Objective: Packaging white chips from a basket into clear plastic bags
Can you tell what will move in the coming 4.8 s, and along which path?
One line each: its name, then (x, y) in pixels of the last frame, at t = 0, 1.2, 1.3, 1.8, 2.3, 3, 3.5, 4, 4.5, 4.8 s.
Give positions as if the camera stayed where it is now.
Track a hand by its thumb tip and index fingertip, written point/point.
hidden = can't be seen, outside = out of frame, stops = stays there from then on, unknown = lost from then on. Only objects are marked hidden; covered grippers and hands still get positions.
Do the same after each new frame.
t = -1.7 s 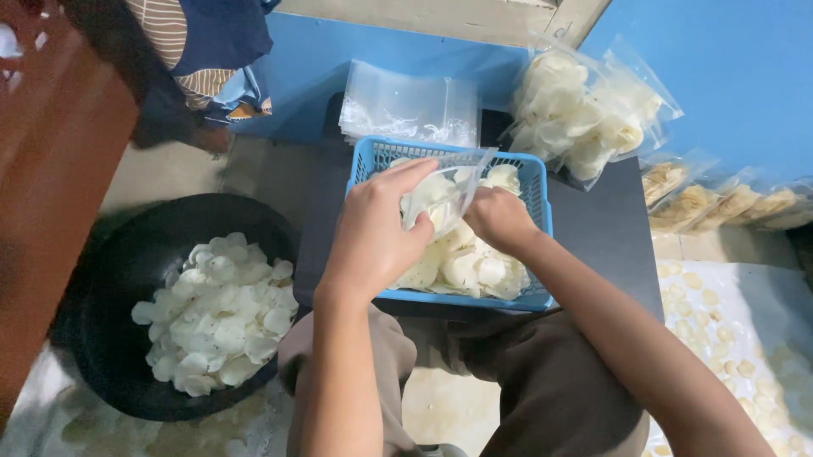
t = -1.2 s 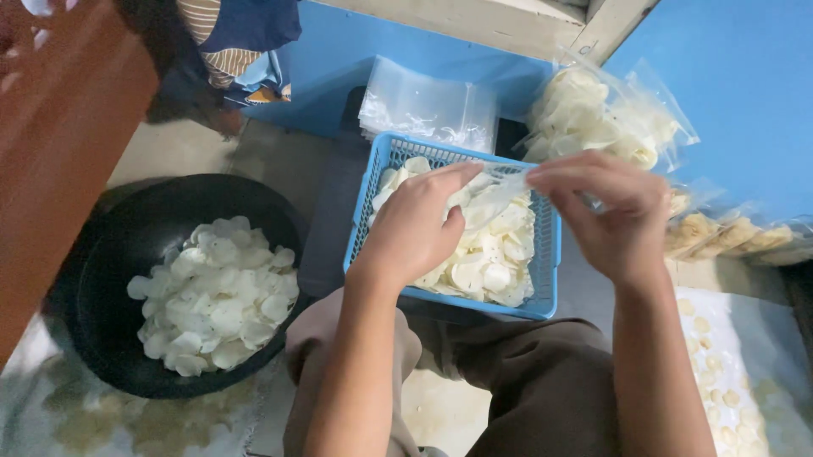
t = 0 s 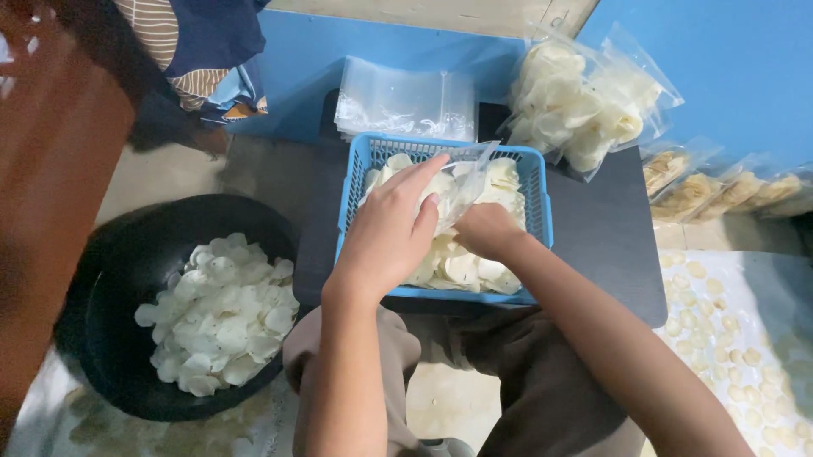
white chip: hidden hidden (504, 209) (491, 206) (481, 204) hidden hidden hidden hidden hidden
left hand: (428, 200)/(448, 155) (449, 212)/(451, 157) (449, 211)/(450, 157) (441, 200)/(439, 149) (444, 200)/(440, 149) (461, 215)/(453, 157) (460, 212)/(452, 156) (458, 209)/(454, 158) (448, 212)/(456, 160) (446, 213)/(454, 161)
right hand: (459, 241)/(467, 232) (465, 177)/(447, 179) (490, 157)/(470, 149) (470, 257)/(465, 240) (495, 200)/(490, 194) (481, 179)/(456, 189) (498, 196)/(487, 192) (463, 269)/(457, 253) (519, 172)/(514, 159) (496, 183)/(461, 184)

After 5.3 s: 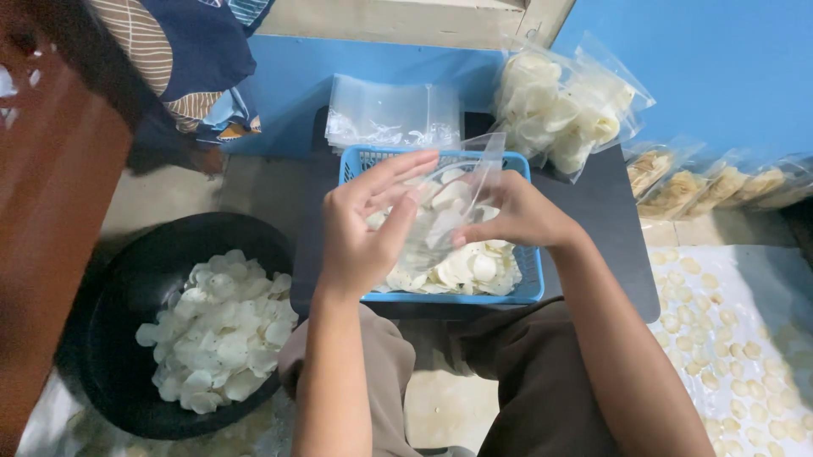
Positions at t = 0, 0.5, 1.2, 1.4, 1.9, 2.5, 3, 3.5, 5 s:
clear zip bag with white chips: (445, 203) (436, 128) (462, 123) (444, 123) (459, 123) (463, 130) (467, 141) (470, 151) (430, 205)
left hand: (416, 196)/(436, 156) (361, 144)/(387, 124) (402, 153)/(427, 122) (457, 172)/(407, 129) (484, 193)/(438, 136) (454, 187)/(436, 115) (490, 208)/(444, 147) (482, 201)/(443, 152) (389, 204)/(413, 169)
right hand: (456, 246)/(455, 209) (514, 150)/(499, 107) (504, 144)/(476, 118) (505, 153)/(472, 140) (495, 163)/(491, 104) (482, 164)/(485, 165) (478, 182)/(486, 119) (471, 188)/(496, 199) (465, 270)/(474, 248)

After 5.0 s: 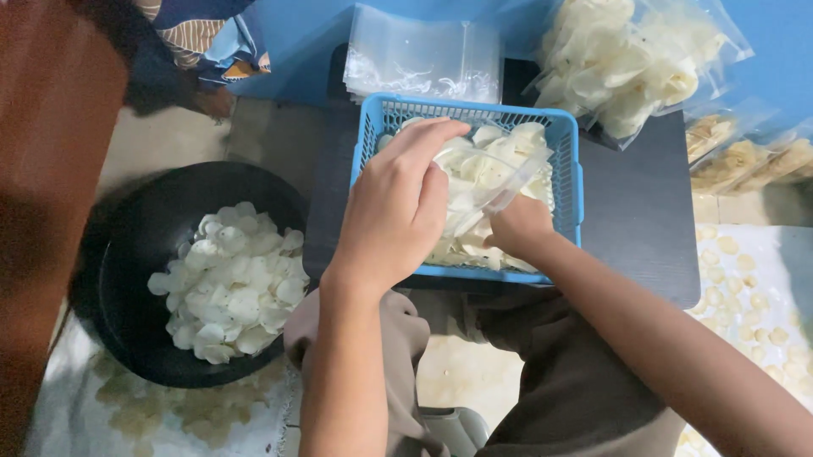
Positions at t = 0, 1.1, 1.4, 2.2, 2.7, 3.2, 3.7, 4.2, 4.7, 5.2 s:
clear zip bag with white chips: (480, 175) (491, 193) (494, 191) (472, 183) (470, 185) (476, 181) (489, 174) (473, 187) (484, 181) (486, 169)
left hand: (432, 171)/(463, 130) (463, 196)/(490, 145) (462, 193)/(489, 140) (447, 180)/(460, 137) (431, 179)/(448, 140) (441, 177)/(459, 139) (448, 185)/(466, 139) (449, 188)/(466, 149) (447, 184)/(463, 143) (447, 178)/(460, 131)
right hand: (489, 242)/(500, 219) (528, 185)/(515, 182) (510, 175)/(506, 170) (510, 170)/(506, 169) (517, 208)/(522, 188) (502, 243)/(493, 212) (625, 123)/(630, 115) (476, 162)/(485, 161) (492, 150)/(490, 144) (509, 246)/(494, 222)

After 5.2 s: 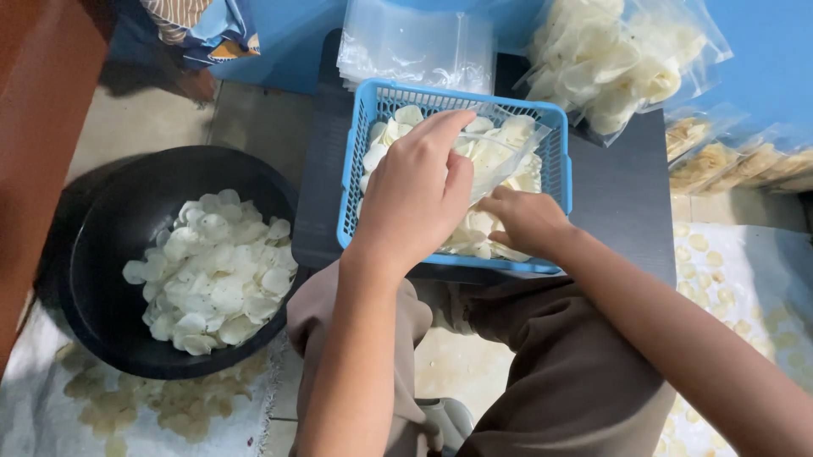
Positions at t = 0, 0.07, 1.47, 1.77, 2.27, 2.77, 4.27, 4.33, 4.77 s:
right hand: (500, 237)/(487, 213) (498, 242)/(475, 211) (513, 156)/(489, 141) (558, 99)/(560, 99) (503, 244)/(482, 214) (584, 140)/(583, 130) (511, 244)/(527, 227) (519, 234)/(528, 226) (574, 186)/(563, 169)

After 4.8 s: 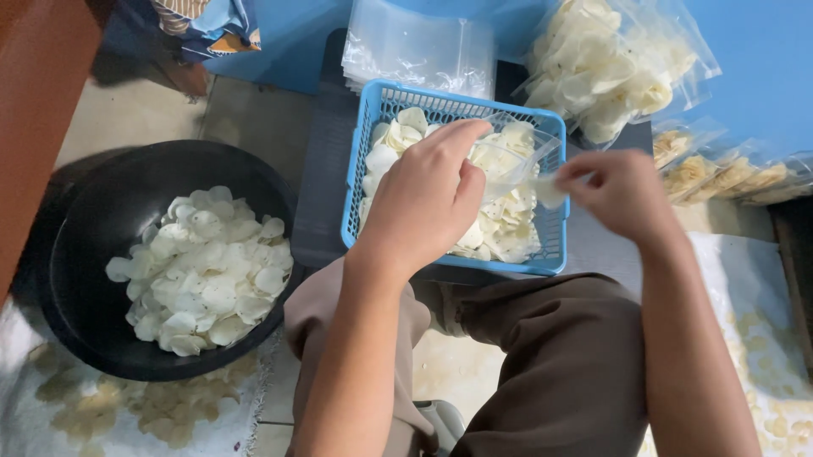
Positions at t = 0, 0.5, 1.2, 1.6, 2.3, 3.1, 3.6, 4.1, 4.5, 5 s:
clear zip bag with white chips: (506, 161) (505, 171) (477, 153) (533, 102) (519, 127) (517, 112) (492, 116) (520, 111) (501, 122) (542, 92)
white chip: (549, 190) (498, 162) hidden hidden hidden hidden hidden hidden hidden hidden
left hand: (465, 170)/(482, 128) (470, 173)/(485, 132) (477, 124)/(470, 69) (535, 168)/(517, 48) (563, 162)/(535, 84) (566, 164)/(538, 77) (498, 118)/(484, 106) (479, 83)/(521, 55) (435, 61)/(503, 88) (528, 187)/(508, 108)
right hand: (568, 190)/(557, 173) (534, 150)/(514, 137) (511, 163)/(497, 137) (584, 115)/(571, 95) (553, 137)/(532, 147) (554, 129)/(542, 142) (545, 129)/(505, 106) (520, 144)/(530, 156) (549, 132)/(550, 149) (504, 195)/(530, 138)

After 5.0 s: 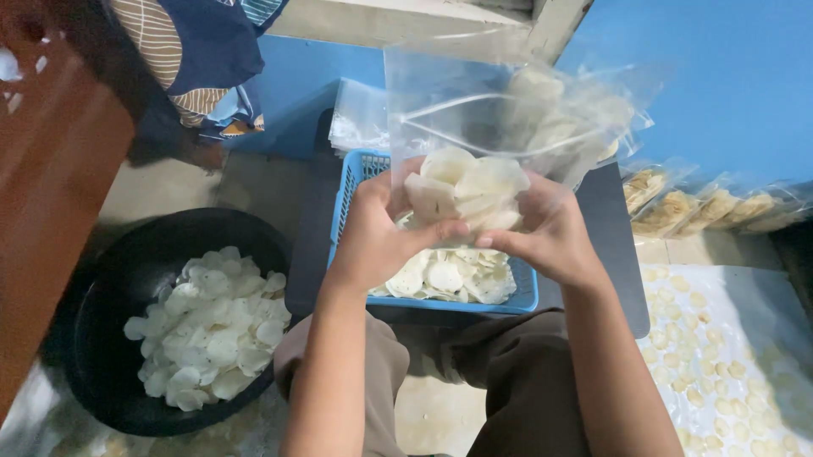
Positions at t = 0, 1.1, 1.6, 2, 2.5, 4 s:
clear zip bag with white chips: (476, 159) (477, 192) (475, 178) (466, 193) (439, 226) (441, 241)
left hand: (472, 239)/(450, 174) (466, 197)/(465, 186) (483, 242)/(453, 142) (443, 210)/(426, 140) (423, 206)/(427, 203) (414, 220)/(440, 193)
right hand: (458, 246)/(476, 195) (481, 203)/(485, 200) (482, 225)/(476, 152) (477, 223)/(468, 178) (461, 263)/(478, 239) (474, 211)/(456, 210)

